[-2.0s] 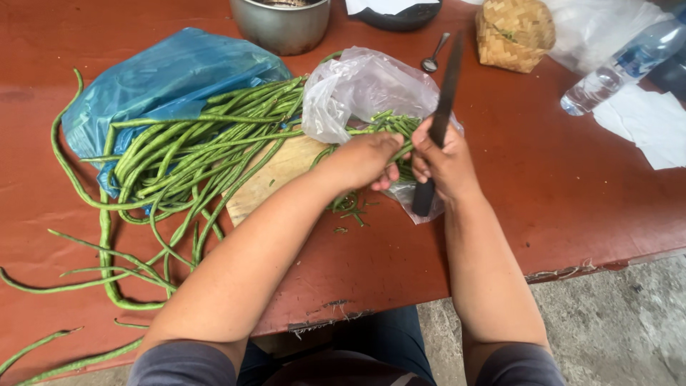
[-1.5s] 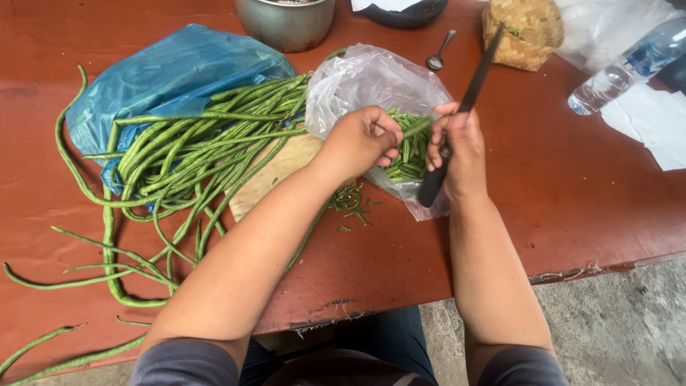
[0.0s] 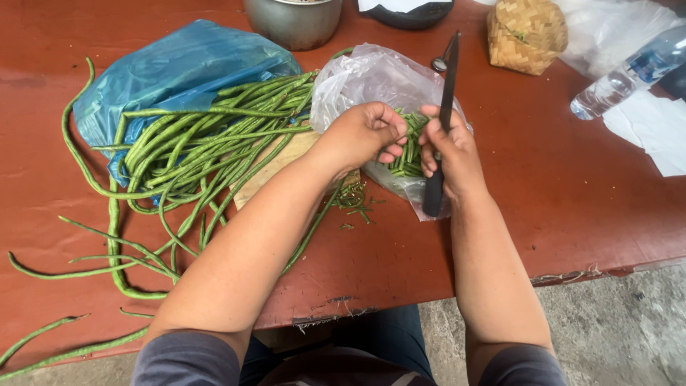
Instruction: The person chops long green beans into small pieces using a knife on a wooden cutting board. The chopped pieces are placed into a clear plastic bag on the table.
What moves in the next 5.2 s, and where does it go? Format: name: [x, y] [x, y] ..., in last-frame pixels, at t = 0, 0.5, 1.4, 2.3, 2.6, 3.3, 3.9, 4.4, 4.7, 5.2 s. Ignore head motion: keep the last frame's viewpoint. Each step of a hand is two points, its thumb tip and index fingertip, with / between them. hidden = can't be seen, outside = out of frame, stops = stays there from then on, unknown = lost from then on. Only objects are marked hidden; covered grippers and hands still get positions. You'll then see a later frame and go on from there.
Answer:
black-handled knife: [445, 122] [477, 115] [428, 123] [446, 119] [441, 122] [417, 127] [436, 114] [438, 96] [467, 102] [501, 58]
clear plastic bag of chopped beans: [389, 118] [389, 118] [389, 118] [389, 118] [389, 118] [389, 118] [389, 118] [389, 118] [399, 123] [410, 112]
single green bean: [388, 144] [406, 140] [406, 131] [428, 135] [428, 139] [412, 123] hidden hidden hidden hidden
left hand: [401, 131]/[403, 129] [401, 135]/[399, 128] [403, 122]/[404, 110] [416, 151]/[409, 155] [419, 156]/[424, 153] [410, 132]/[403, 145] [396, 194]/[382, 187] [365, 185]/[366, 179] [367, 191]/[367, 177] [400, 129]/[398, 111]
right hand: [433, 123]/[425, 112] [444, 120]/[444, 122] [438, 122]/[427, 119] [458, 115]/[444, 119] [454, 116]/[440, 126] [427, 127]/[413, 117] [447, 97]/[440, 108] [420, 84]/[422, 94] [432, 99]/[460, 63] [476, 57]/[495, 46]

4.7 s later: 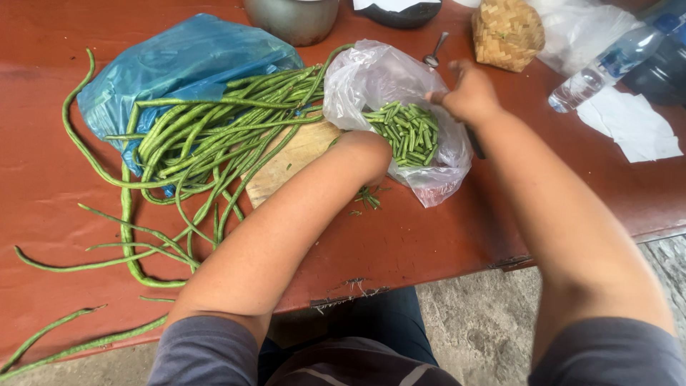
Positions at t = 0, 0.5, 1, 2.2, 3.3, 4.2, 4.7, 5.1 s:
black-handled knife: [461, 102] [492, 62] [462, 140] [507, 132] [554, 102] [519, 116] [565, 106] [424, 173]
clear plastic bag of chopped beans: [399, 120] [411, 108] [400, 115] [426, 136] [429, 129] [427, 120] [436, 125] [436, 125]
small bunch of long green beans: [337, 150] [337, 150] [337, 150] [337, 150] [337, 150] [337, 150] [337, 150] [310, 280]
left hand: [367, 185]/[367, 172] [401, 125]/[399, 108] [394, 117]/[395, 108] [382, 87]/[373, 55] [410, 111]/[407, 100] [418, 120]/[417, 98] [393, 171]/[395, 169] [354, 230]/[322, 194]
right hand: [429, 99]/[454, 66] [469, 60]/[486, 51] [438, 154]/[464, 115] [479, 128]/[484, 126] [500, 118]/[508, 102] [491, 110]/[496, 108] [523, 99]/[537, 97] [402, 186]/[393, 180]

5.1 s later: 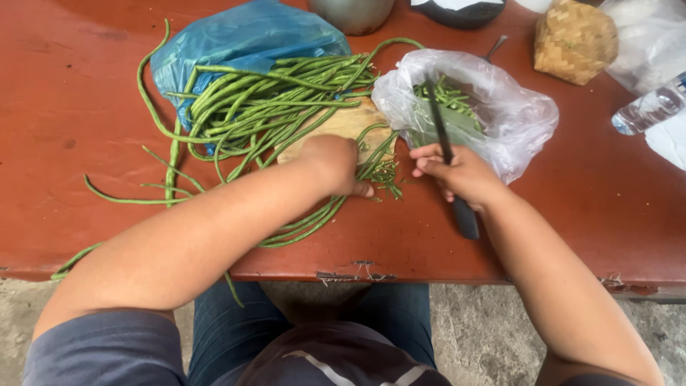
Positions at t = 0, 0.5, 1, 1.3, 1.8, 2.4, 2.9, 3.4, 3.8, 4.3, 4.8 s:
black-handled knife: [446, 152] [432, 150] [416, 143] [420, 118] [427, 100] [425, 101] [435, 99] [407, 116] [410, 112] [428, 102] [401, 106]
small bunch of long green beans: [313, 220] [297, 217] [263, 200] [254, 177] [253, 110] [247, 99] [234, 85] [225, 71] [217, 67] [224, 79] [211, 85]
left hand: [368, 197]/[343, 161] [342, 179]/[338, 147] [310, 155]/[324, 135] [309, 140]/[328, 123] [306, 114]/[338, 102] [308, 118]/[338, 106] [303, 113]/[337, 95] [290, 103]/[329, 86] [288, 101]/[328, 76] [305, 115]/[343, 93] [351, 127]/[349, 115]
right hand: [422, 163]/[415, 157] [408, 156]/[402, 149] [391, 153]/[385, 139] [389, 120]/[387, 102] [399, 104]/[402, 82] [403, 102]/[414, 76] [404, 101]/[414, 77] [396, 104]/[382, 94] [409, 102]/[397, 97] [401, 100]/[396, 93] [359, 128]/[374, 97]

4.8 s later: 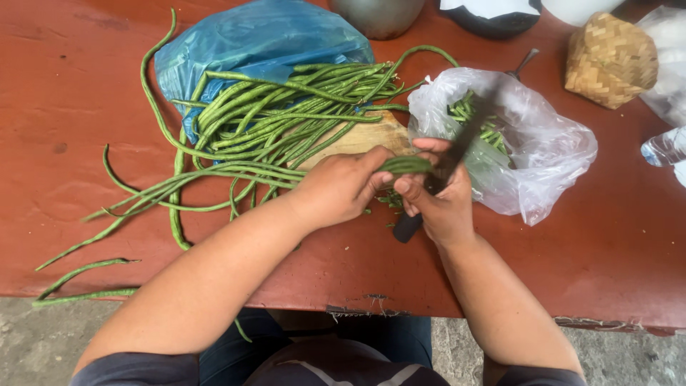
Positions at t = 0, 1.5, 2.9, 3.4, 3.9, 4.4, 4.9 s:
black-handled knife: [450, 161] [451, 155] [412, 166] [441, 150] [578, 130] [503, 121] [496, 119]
small bunch of long green beans: [252, 172] [250, 173] [247, 176] [254, 181] [330, 178] [341, 160] [332, 159]
left hand: [389, 177]/[387, 162] [389, 164]/[382, 167] [396, 170]/[396, 169] [398, 172]/[396, 167] [458, 139]/[446, 134] [483, 111]/[478, 109] [474, 112]/[472, 111]
right hand: [401, 183]/[418, 146] [461, 161]/[424, 128] [416, 145]/[399, 166] [410, 161]/[411, 165] [537, 122]/[538, 116] [520, 117]/[506, 85] [515, 112]/[496, 94]

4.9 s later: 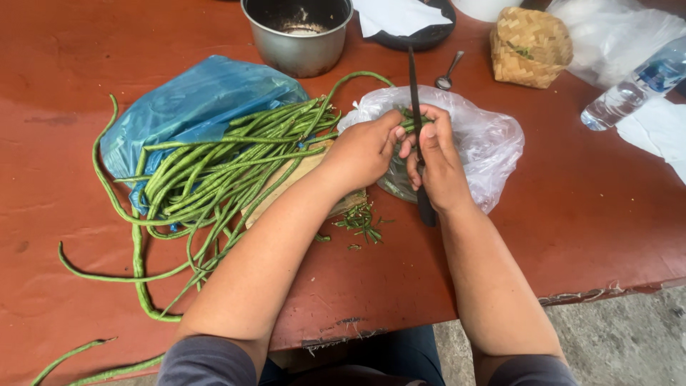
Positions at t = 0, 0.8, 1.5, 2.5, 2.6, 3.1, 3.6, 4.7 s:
black-handled knife: [418, 133] [427, 129] [458, 120] [472, 117] [462, 119] [407, 138] [408, 138] [454, 128]
small bunch of long green beans: [281, 198] [281, 204] [291, 199] [302, 189] [302, 190] [304, 188] [305, 188] [282, 208]
left hand: [399, 130]/[399, 129] [404, 146]/[402, 139] [404, 154]/[411, 145] [399, 145]/[393, 148] [393, 137]/[393, 144] [392, 133]/[390, 145] [395, 135]/[395, 148] [382, 197]/[391, 186]
right hand: [430, 126]/[415, 111] [441, 120]/[424, 129] [477, 104]/[453, 108] [440, 117]/[439, 118] [478, 115]/[450, 100] [414, 137]/[405, 107] [416, 133]/[409, 115] [473, 106]/[447, 117]

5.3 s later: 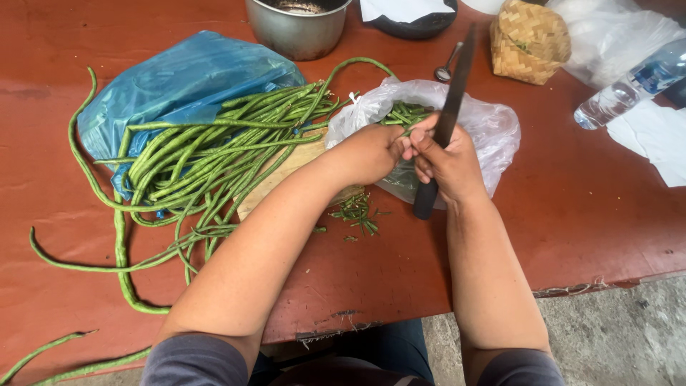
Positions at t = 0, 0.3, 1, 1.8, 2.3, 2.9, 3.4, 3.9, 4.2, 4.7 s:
black-handled knife: [448, 120] [448, 119] [424, 131] [412, 128] [422, 122] [460, 120] [428, 126] [410, 132] [414, 125] [426, 120]
small bunch of long green beans: [295, 193] [293, 192] [299, 172] [296, 178] [291, 188] [301, 185] [294, 170] [294, 171] [294, 170] [299, 165]
left hand: [407, 142]/[402, 153] [412, 146]/[404, 158] [394, 118]/[394, 122] [398, 122]/[397, 128] [411, 139]/[410, 140] [413, 147]/[412, 116] [394, 122]/[393, 127] [396, 123]/[394, 129] [405, 135]/[398, 134] [416, 146]/[411, 137]
right hand: [417, 130]/[415, 131] [419, 129]/[418, 135] [435, 122]/[433, 83] [420, 123]/[414, 104] [433, 112]/[428, 120] [436, 119]/[434, 126] [440, 125]/[433, 93] [418, 128]/[409, 110] [423, 118]/[417, 124] [435, 111]/[430, 121]

